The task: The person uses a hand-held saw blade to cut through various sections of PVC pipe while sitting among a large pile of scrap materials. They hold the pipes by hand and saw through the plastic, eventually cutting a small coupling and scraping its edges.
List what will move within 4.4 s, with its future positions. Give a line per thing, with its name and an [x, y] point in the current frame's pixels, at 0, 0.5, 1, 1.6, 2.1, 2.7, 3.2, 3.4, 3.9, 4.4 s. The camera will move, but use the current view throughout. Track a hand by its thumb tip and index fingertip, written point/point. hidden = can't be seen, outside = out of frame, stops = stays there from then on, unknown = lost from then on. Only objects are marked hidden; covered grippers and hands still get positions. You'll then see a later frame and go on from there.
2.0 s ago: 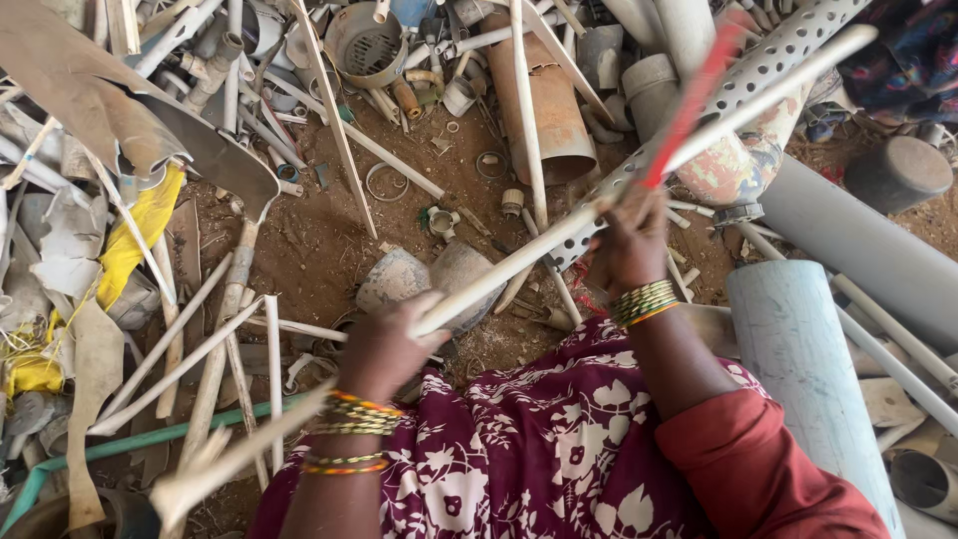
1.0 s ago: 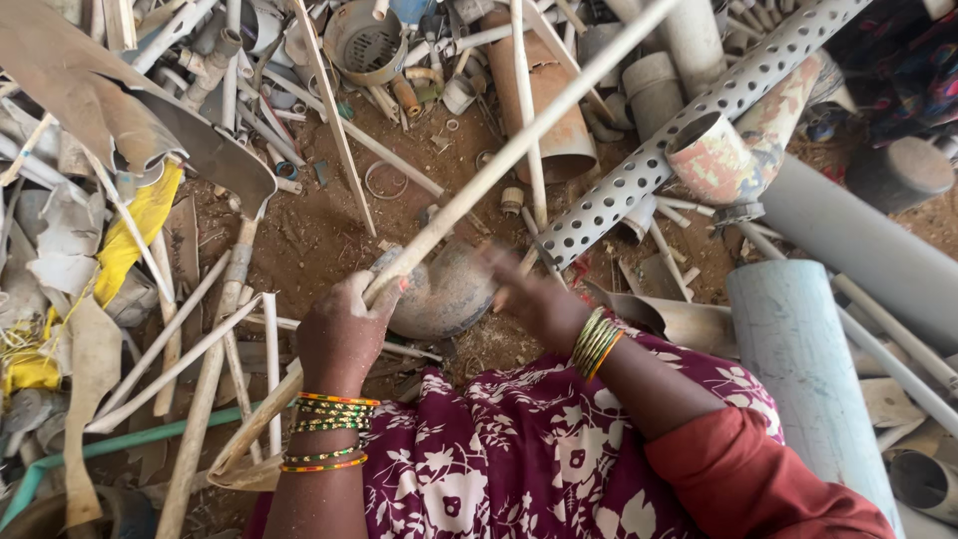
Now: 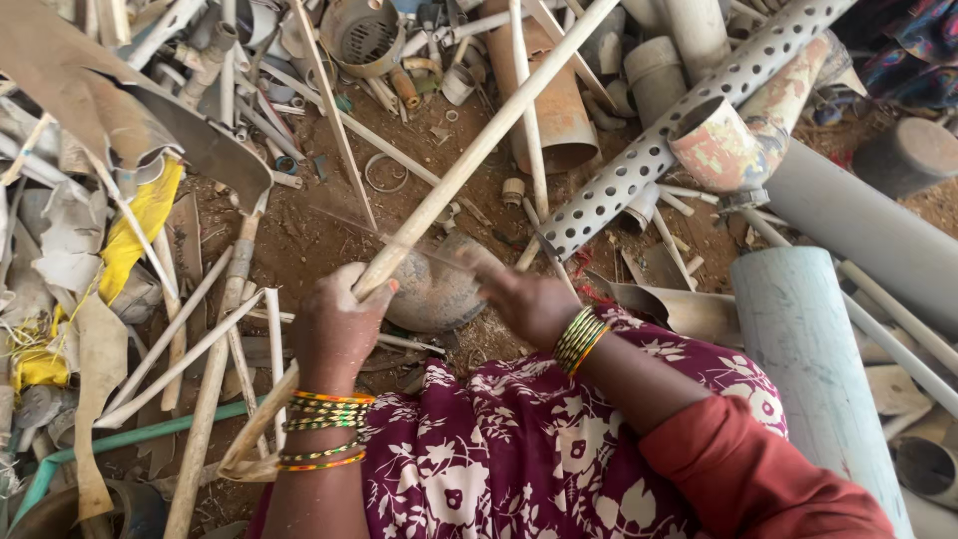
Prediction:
long cream PVC pipe with a split end: [446, 192] [580, 192] [495, 189] [472, 190] [476, 175] [476, 188] [487, 196] [474, 186] stops
red saw blade: [404, 246] [677, 92] [447, 199] [526, 133] [446, 227] [515, 148] [398, 246] [463, 154] [525, 129] [474, 153]
left hand: [394, 283]/[373, 284] [440, 317]/[417, 315] [438, 300]/[407, 311] [412, 290]/[389, 298] [410, 286]/[383, 284] [409, 293]/[384, 278] [427, 307]/[406, 298] [435, 307]/[406, 301] [442, 311]/[408, 313] [441, 311]/[410, 315]
right hand: [493, 290]/[473, 260] [628, 182]/[669, 150] [527, 243]/[516, 216] [547, 224]/[548, 177] [521, 282]/[502, 240] [529, 251]/[529, 218] [487, 295]/[459, 256] [519, 242]/[509, 198] [551, 217]/[557, 179] [516, 227]/[495, 195]

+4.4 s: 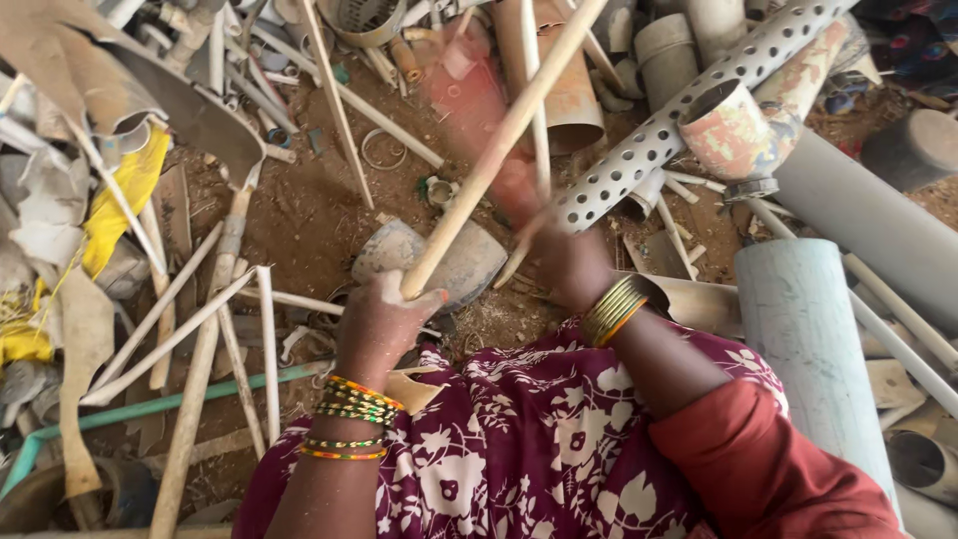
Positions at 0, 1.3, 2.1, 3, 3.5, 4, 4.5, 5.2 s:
long cream PVC pipe with a split end: [488, 168] [468, 164] [454, 163] [521, 214] [488, 206] [470, 202] stops
red saw blade: [486, 127] [492, 134] [462, 145] [425, 205] [497, 143] [479, 161] [407, 222] [660, 85]
left hand: [447, 293]/[415, 296] [432, 293]/[410, 294] [406, 270]/[381, 263] [450, 285]/[420, 289] [435, 268]/[405, 275] [429, 264]/[397, 266] [431, 269]/[399, 262] [425, 272]/[393, 274]
right hand: [528, 207]/[507, 173] [541, 211]/[536, 206] [539, 252]/[534, 224] [492, 270]/[485, 233] [565, 228]/[532, 191] [550, 235]/[516, 204] [529, 245]/[527, 205] [624, 176]/[639, 130]

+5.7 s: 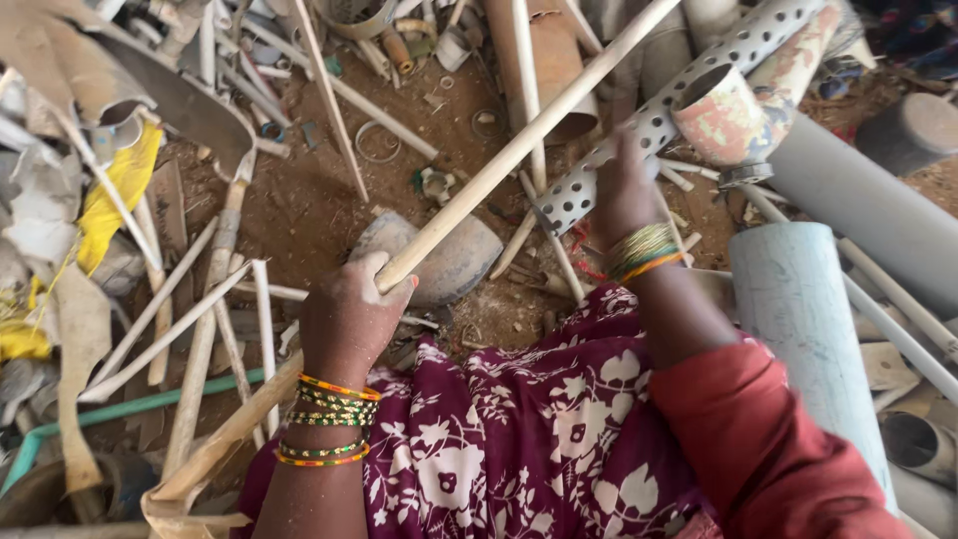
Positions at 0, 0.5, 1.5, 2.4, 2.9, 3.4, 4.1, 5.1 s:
long cream PVC pipe with a split end: [464, 201] [470, 201] [451, 194] [471, 203] [508, 179] [487, 194] [503, 188] [587, 151]
red saw blade: [624, 82] [576, 131] [440, 200] [566, 82] [414, 211] [420, 212] [423, 213] [578, 131]
left hand: [416, 274]/[392, 265] [418, 279]/[396, 269] [410, 260]/[392, 245] [405, 274]/[394, 254] [435, 269]/[416, 245] [443, 276]/[419, 282] [443, 277]/[423, 281] [442, 273]/[412, 279]
right hand: [586, 172]/[602, 137] [571, 199]/[575, 158] [492, 255]/[472, 232] [564, 199]/[562, 178] [508, 277]/[489, 255] [502, 260]/[500, 233] [529, 242]/[524, 207] [588, 203]/[586, 181]

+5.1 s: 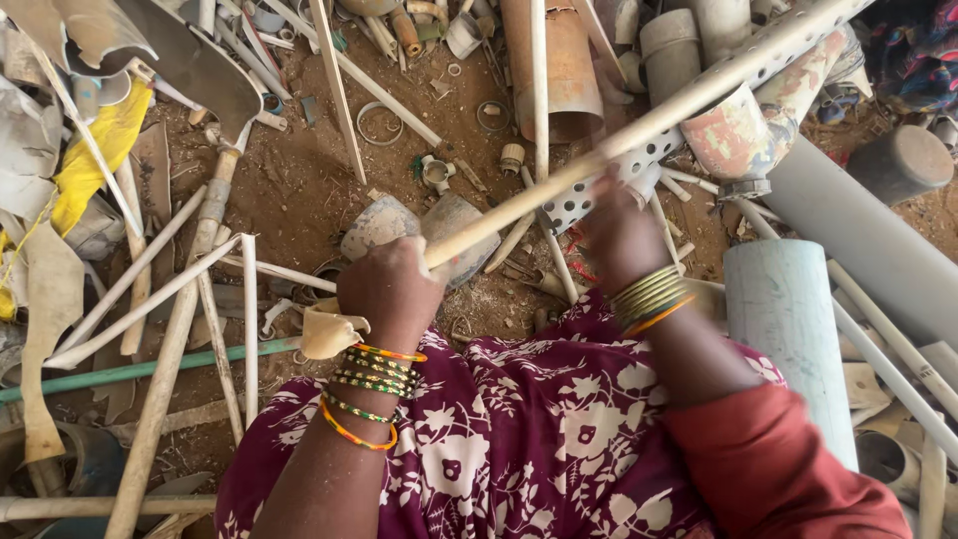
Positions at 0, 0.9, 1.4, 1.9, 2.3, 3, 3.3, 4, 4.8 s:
long cream PVC pipe with a split end: [614, 147] [570, 137] [542, 127] [573, 135] [579, 130] [576, 121] [593, 99] [602, 109] [610, 106]
red saw blade: [599, 127] [638, 82] [634, 69] [576, 137] [615, 93] [497, 114] [715, 217] [588, 348] [610, 311]
left hand: [454, 256]/[423, 259] [414, 249]/[397, 250] [415, 242]/[394, 251] [428, 240]/[397, 231] [416, 235]/[385, 214] [432, 225]/[399, 209] [423, 222]/[393, 226] [435, 218]/[403, 218] [441, 222]/[406, 225]
right hand: [601, 201]/[601, 179] [612, 174]/[624, 148] [610, 173]/[609, 163] [581, 218]/[586, 174] [587, 221]/[617, 152] [544, 212]/[545, 190] [717, 285]/[721, 272] [644, 351]/[624, 323] [653, 305]/[638, 284]

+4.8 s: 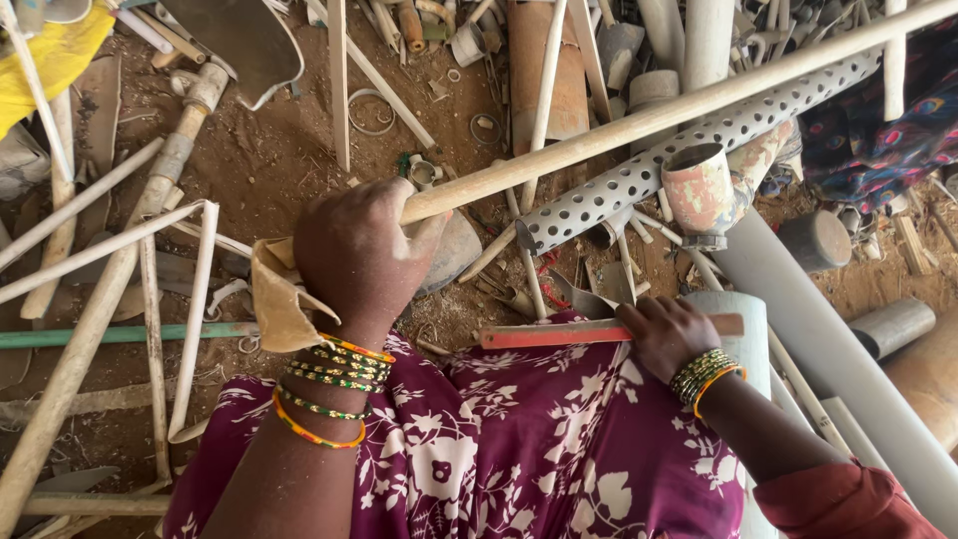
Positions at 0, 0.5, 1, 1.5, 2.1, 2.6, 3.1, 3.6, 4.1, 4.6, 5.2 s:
long cream PVC pipe with a split end: [644, 123] [615, 108] [513, 103] [595, 131] [568, 111] [573, 148] [596, 139] [540, 93] [603, 160] [630, 194] [627, 195]
red saw blade: [584, 332] [553, 278] [604, 164] [543, 131] [487, 152] [420, 285] [450, 232] [537, 173] [537, 155] [610, 160] [583, 160]
left hand: [446, 211]/[408, 208] [436, 193]/[398, 198] [396, 206]/[372, 195] [387, 285]/[374, 257] [381, 278]/[362, 272] [375, 280]/[356, 262] [394, 295]/[387, 281] [401, 291]/[379, 287] [398, 286]/[389, 262] [441, 303]/[406, 269] [424, 309]/[393, 308]
right hand: [627, 332]/[616, 309] [629, 289]/[617, 275] [577, 245]/[588, 218] [553, 236]/[569, 176] [517, 264]/[510, 212] [467, 330]/[444, 286] [495, 302]/[500, 275] [546, 255]/[554, 195] [529, 237]/[539, 196] [571, 231]/[596, 194] [562, 237]/[586, 201]

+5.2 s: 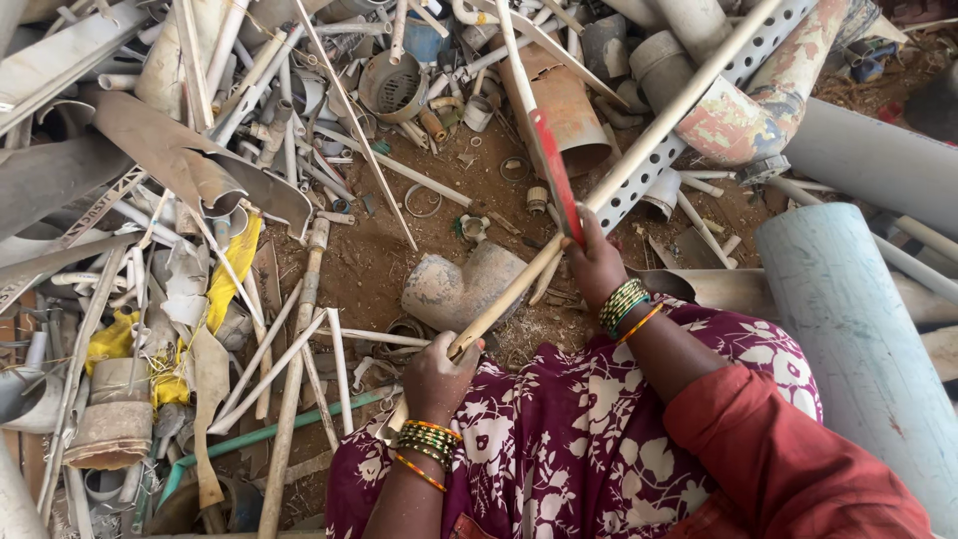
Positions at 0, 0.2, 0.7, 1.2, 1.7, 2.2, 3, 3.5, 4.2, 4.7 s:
long cream PVC pipe with a split end: [606, 189] [603, 194] [484, 175] [497, 167] [501, 167] [525, 173] [539, 179] [556, 206] [525, 173] [530, 175]
red saw blade: [557, 180] [532, 196] [507, 244] [450, 325] [483, 292] [501, 218] [509, 239] [485, 304] [506, 273] [464, 314]
left hand: [480, 342]/[460, 349] [472, 344]/[453, 350] [445, 331]/[429, 347] [448, 328]/[431, 342] [443, 323]/[423, 333] [436, 326]/[417, 326] [434, 330]/[412, 328] [439, 335]/[416, 318] [430, 319]/[404, 318] [428, 319]/[407, 320]
right hand: [568, 245]/[577, 208] [562, 250]/[550, 215] [542, 303]/[539, 288] [519, 345]/[479, 321] [543, 312]/[499, 278] [554, 283]/[545, 244] [562, 289]/[530, 245] [546, 334]/[503, 292] [540, 304]/[512, 270] [521, 334]/[482, 306]

